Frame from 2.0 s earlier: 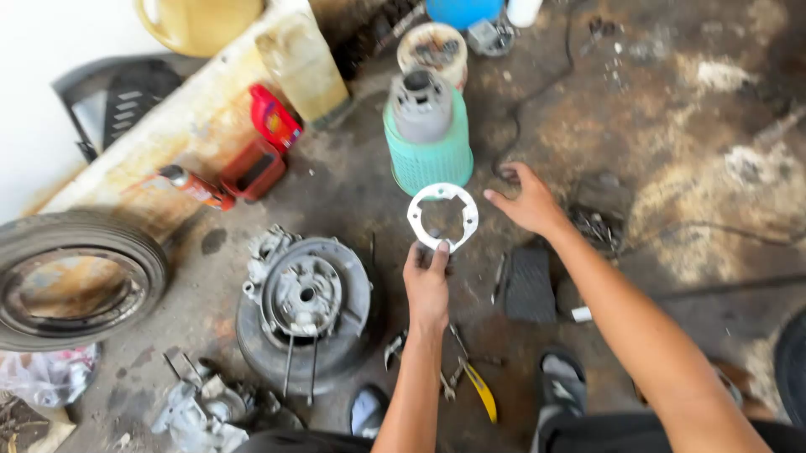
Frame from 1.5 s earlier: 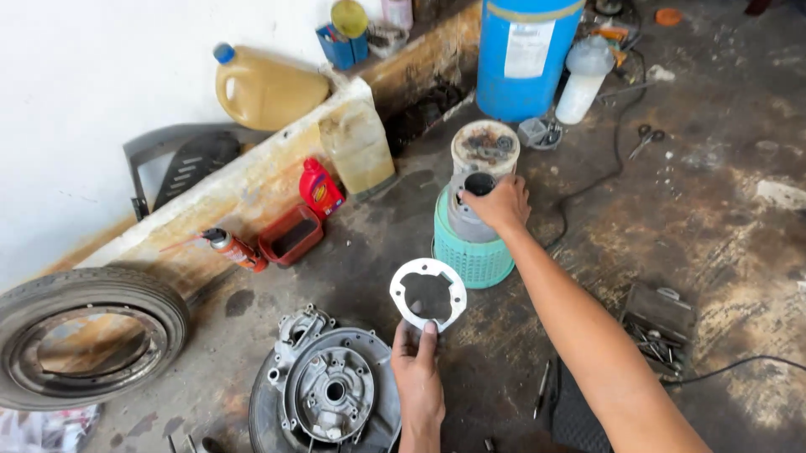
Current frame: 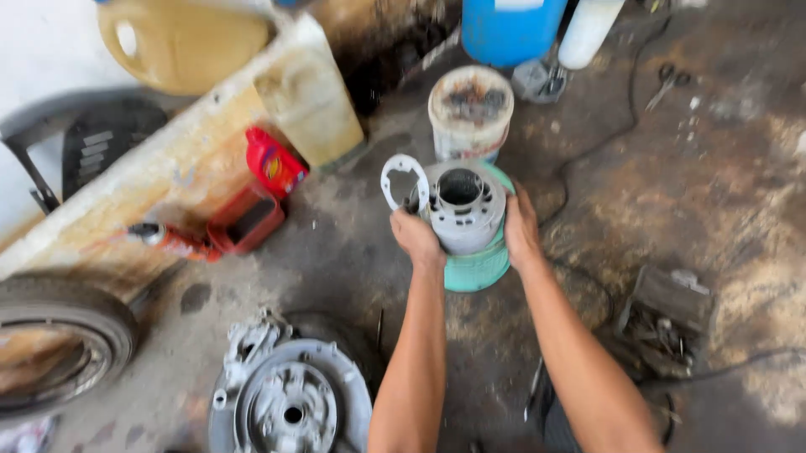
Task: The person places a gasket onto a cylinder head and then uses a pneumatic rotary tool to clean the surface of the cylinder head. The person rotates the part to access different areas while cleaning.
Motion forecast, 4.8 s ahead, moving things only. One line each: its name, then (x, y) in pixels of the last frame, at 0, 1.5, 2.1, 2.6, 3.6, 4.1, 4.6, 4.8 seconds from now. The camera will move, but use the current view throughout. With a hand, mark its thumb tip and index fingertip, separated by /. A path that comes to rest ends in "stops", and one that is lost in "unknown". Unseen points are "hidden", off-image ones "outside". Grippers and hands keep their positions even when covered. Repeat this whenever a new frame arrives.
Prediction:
silver ring-shaped gasket: (404, 185) (408, 309) (476, 358) (481, 349) (479, 351) (483, 353) stops
grey finned engine cylinder: (463, 208) (472, 341) (481, 381) stops
mint green plastic basket: (471, 242) (476, 372) (480, 415) stops
left hand: (400, 199)/(407, 195) (400, 331)/(412, 324) (435, 363)/(438, 370) (446, 336)/(443, 323) (443, 351)/(437, 326) (449, 351)/(442, 326) (457, 359)/(447, 327) (457, 361)/(446, 329)
right hand: (507, 188)/(505, 178) (519, 334)/(523, 309) (530, 353)/(527, 307) (523, 344)/(518, 332) (523, 374)/(515, 317) (517, 376)/(514, 310) (515, 368)/(506, 321) (518, 367)/(509, 320)

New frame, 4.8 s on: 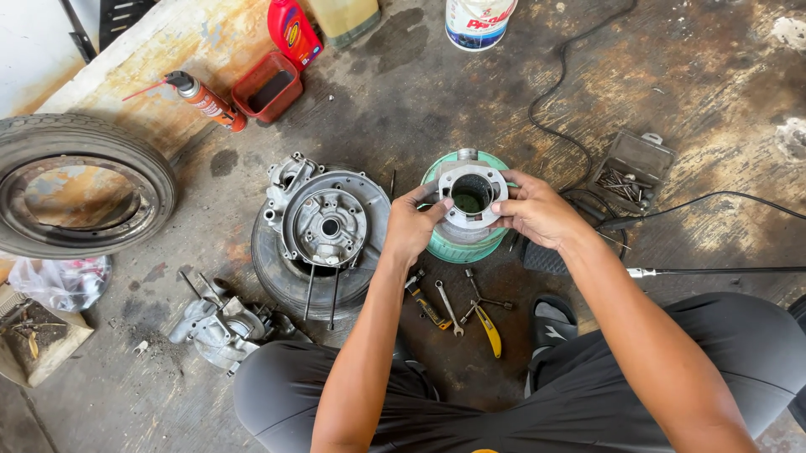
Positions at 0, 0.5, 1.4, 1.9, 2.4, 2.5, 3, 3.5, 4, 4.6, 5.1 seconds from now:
left hand: (449, 204)/(441, 182) (448, 201)/(439, 179) (448, 203)/(438, 176) (449, 201)/(439, 174) (439, 179)/(439, 178) (441, 179)/(441, 181) (443, 180)/(443, 186) (442, 181)/(441, 187) (440, 199)/(439, 204) (441, 198)/(439, 203) (438, 189)/(438, 194)
right hand: (496, 209)/(491, 176) (498, 208)/(497, 181) (494, 207)/(490, 203) (496, 207)/(491, 200) (494, 176)/(494, 183) (495, 175)/(493, 184) (492, 173)/(493, 184) (498, 189)/(499, 203) (496, 196)/(499, 204) (496, 200)/(499, 210) (505, 194)/(503, 205)

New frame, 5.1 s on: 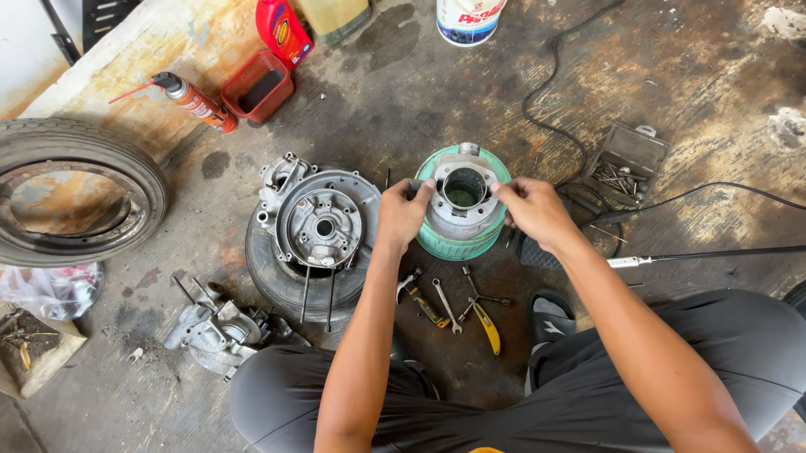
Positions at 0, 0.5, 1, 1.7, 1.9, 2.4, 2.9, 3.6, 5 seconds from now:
left hand: (431, 185)/(431, 191) (441, 178)/(439, 186) (437, 200)/(435, 205) (433, 198)/(425, 204) (435, 194)/(428, 202) (438, 197)/(431, 208) (444, 208)/(436, 220) (444, 211)/(433, 222) (444, 213)/(421, 175)
right hand: (498, 189)/(496, 200) (490, 182)/(491, 185) (496, 190)/(495, 197) (490, 195)/(493, 200) (491, 198)/(494, 202) (489, 194)/(493, 195) (489, 195)/(495, 197) (495, 196)/(502, 195) (488, 202)/(491, 167)

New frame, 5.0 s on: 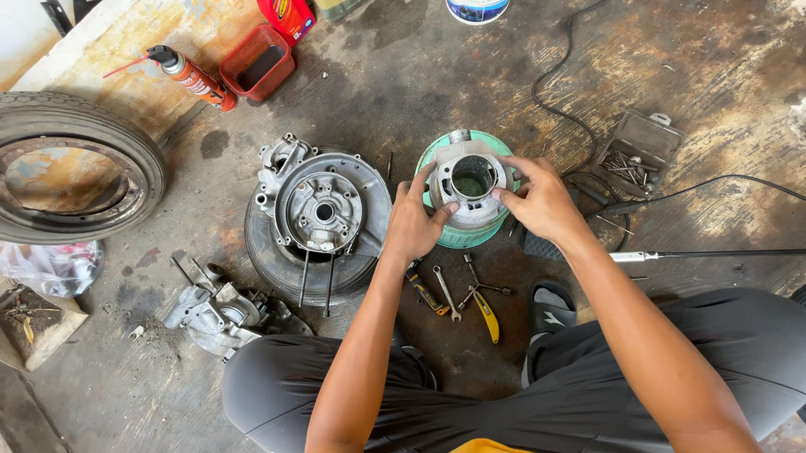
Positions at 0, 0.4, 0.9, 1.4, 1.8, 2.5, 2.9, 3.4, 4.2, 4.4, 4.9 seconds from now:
silver ring-shaped gasket: (472, 184) (471, 183) (475, 187) (469, 171) (509, 205) (504, 255) (500, 252) (503, 252) (499, 240) stops
grey finned engine cylinder: (471, 186) (468, 185) (474, 187) (474, 185) (524, 209) (502, 244) (495, 237) (498, 237) (496, 228) stops
left hand: (453, 206)/(430, 165) (454, 208)/(434, 170) (444, 192)/(424, 160) (485, 192)/(452, 148) (506, 206)/(466, 218) (466, 244)/(451, 194) (465, 235)/(439, 187) (465, 235)/(446, 188) (446, 221)/(442, 183) stops
right hand: (500, 195)/(504, 159) (498, 195)/(497, 155) (505, 196)/(510, 167) (518, 195)/(520, 178) (555, 175)/(543, 164) (534, 174)/(514, 177) (527, 227)/(509, 174) (535, 228)/(515, 177) (531, 208)/(514, 170) stops

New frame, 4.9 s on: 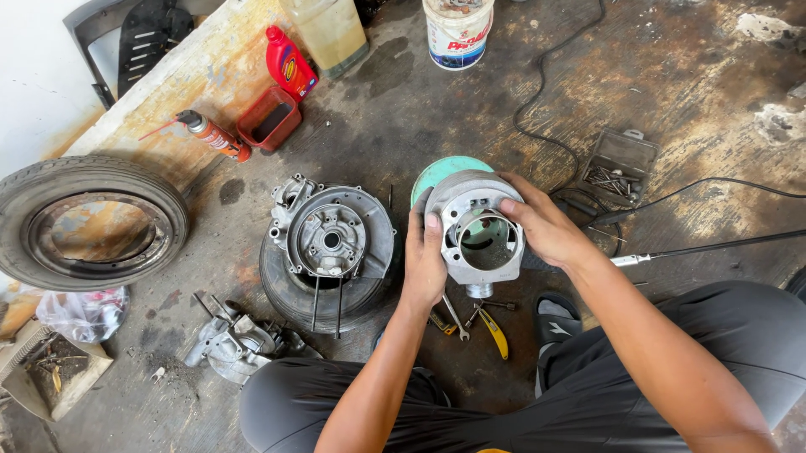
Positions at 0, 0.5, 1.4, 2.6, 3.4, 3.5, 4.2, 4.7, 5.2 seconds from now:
silver ring-shaped gasket: (482, 237) (484, 242) (468, 246) (502, 243) (524, 254) (524, 253) (492, 264) (488, 266) (465, 214)
grey finned engine cylinder: (479, 228) (479, 230) (470, 231) (489, 232) (500, 238) (500, 237) (491, 241) (491, 240) (466, 218)
left hand: (432, 219)/(430, 193) (434, 225)/(431, 192) (420, 222)/(433, 190) (457, 227)/(430, 196) (485, 254)/(436, 205) (483, 254)/(436, 204) (449, 246)/(438, 195) (437, 244)/(442, 195) (417, 201)/(427, 198)
right hand: (504, 206)/(489, 179) (518, 204)/(490, 170) (502, 215)/(493, 176) (539, 201)/(495, 174) (563, 233)/(493, 163) (555, 238)/(493, 162) (521, 241)/(513, 173) (511, 244)/(517, 174) (512, 188)/(495, 169)

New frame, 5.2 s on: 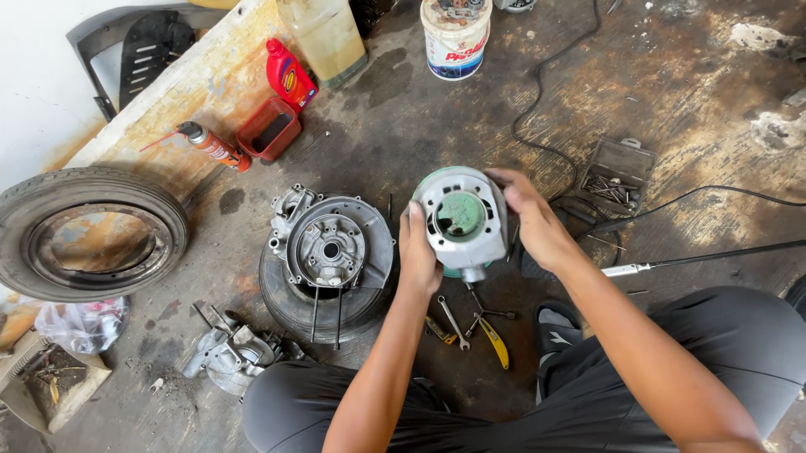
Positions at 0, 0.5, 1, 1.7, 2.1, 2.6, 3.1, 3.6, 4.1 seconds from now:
left hand: (412, 204)/(422, 200) (418, 197)/(425, 208) (412, 205)/(429, 205) (429, 204)/(428, 189) (454, 239)/(430, 191) (455, 236)/(431, 194) (455, 236)/(431, 193) (434, 213)/(433, 196) (436, 211)/(433, 202)
right hand: (506, 190)/(489, 171) (465, 249)/(485, 180) (464, 243)/(487, 180) (465, 236)/(482, 178) (468, 233)/(483, 177) (469, 233)/(483, 180) (470, 233)/(485, 179) (493, 202)/(489, 181) (497, 208)/(495, 195)

